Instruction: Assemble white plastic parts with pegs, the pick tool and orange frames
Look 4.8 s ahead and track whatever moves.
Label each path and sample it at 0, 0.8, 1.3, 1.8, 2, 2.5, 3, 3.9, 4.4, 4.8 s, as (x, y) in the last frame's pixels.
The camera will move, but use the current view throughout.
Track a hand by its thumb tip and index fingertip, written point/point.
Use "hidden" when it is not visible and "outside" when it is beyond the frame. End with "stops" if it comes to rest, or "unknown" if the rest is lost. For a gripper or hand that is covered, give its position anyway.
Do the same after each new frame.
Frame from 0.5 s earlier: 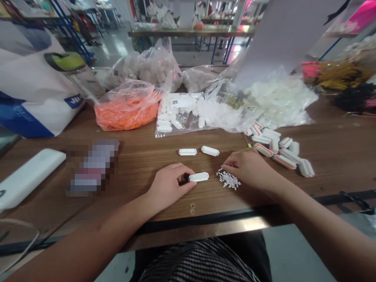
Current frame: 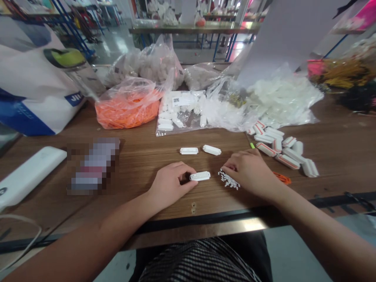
right hand: (225, 166)/(227, 174) (227, 167)/(226, 172) (228, 164)/(230, 171) (229, 161)/(228, 168) (228, 162)/(227, 168) (201, 173)/(202, 178) (199, 178)/(199, 180) (226, 160)/(222, 164) (222, 168)/(224, 173) (225, 162)/(227, 169)

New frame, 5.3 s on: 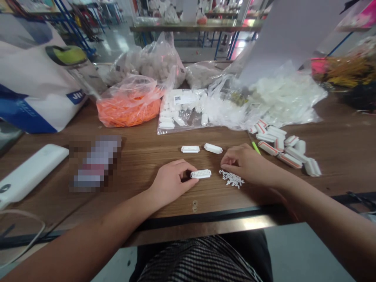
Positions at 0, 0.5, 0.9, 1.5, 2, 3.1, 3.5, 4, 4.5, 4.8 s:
right hand: (222, 165)/(224, 170) (201, 170)/(202, 175) (205, 172)/(199, 174) (230, 163)/(225, 165) (232, 166)/(231, 171) (208, 173)/(211, 178) (196, 174)/(200, 178) (197, 181)/(201, 185) (226, 167)/(227, 173) (225, 168)/(227, 174)

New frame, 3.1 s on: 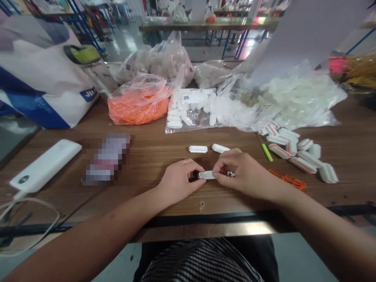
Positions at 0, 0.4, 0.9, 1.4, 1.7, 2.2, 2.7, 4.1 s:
right hand: (216, 173)/(219, 179) (204, 174)/(208, 178) (204, 181)/(208, 185) (234, 168)/(235, 174) (233, 169)/(234, 176) (235, 167)/(236, 172) (238, 165)/(236, 169) (206, 179)/(210, 183)

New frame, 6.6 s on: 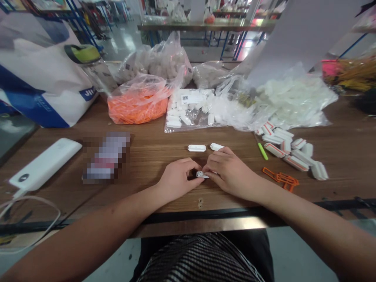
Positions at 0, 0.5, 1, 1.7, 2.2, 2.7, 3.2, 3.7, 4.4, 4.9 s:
right hand: (205, 170)/(205, 176) (211, 174)/(202, 175) (206, 171)/(210, 176) (227, 161)/(228, 167) (233, 161)/(236, 168) (210, 169)/(211, 174) (206, 173)/(205, 177) (207, 177)/(206, 179) (236, 166)/(236, 172) (222, 167)/(224, 172)

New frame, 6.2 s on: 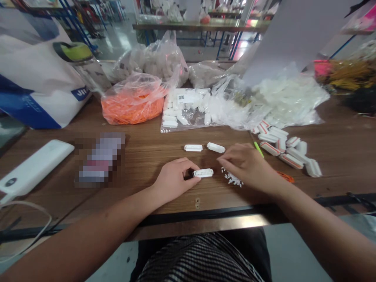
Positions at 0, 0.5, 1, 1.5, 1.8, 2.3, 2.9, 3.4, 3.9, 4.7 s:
right hand: (220, 163)/(219, 169) (224, 166)/(227, 172) (225, 166)/(227, 172) (210, 170)/(212, 175) (207, 169)/(208, 174) (220, 167)/(218, 172) (226, 168)/(228, 174) (208, 169)/(210, 174) (211, 175)/(211, 178) (219, 170)/(221, 175)

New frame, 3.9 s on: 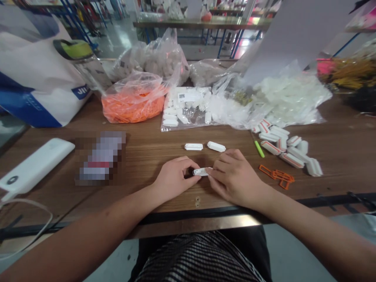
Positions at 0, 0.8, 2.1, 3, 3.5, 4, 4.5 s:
right hand: (211, 174)/(211, 177) (220, 169)/(221, 174) (229, 170)/(231, 176) (249, 167)/(244, 172) (247, 169)/(247, 174) (227, 165)/(229, 171) (211, 168)/(214, 173)

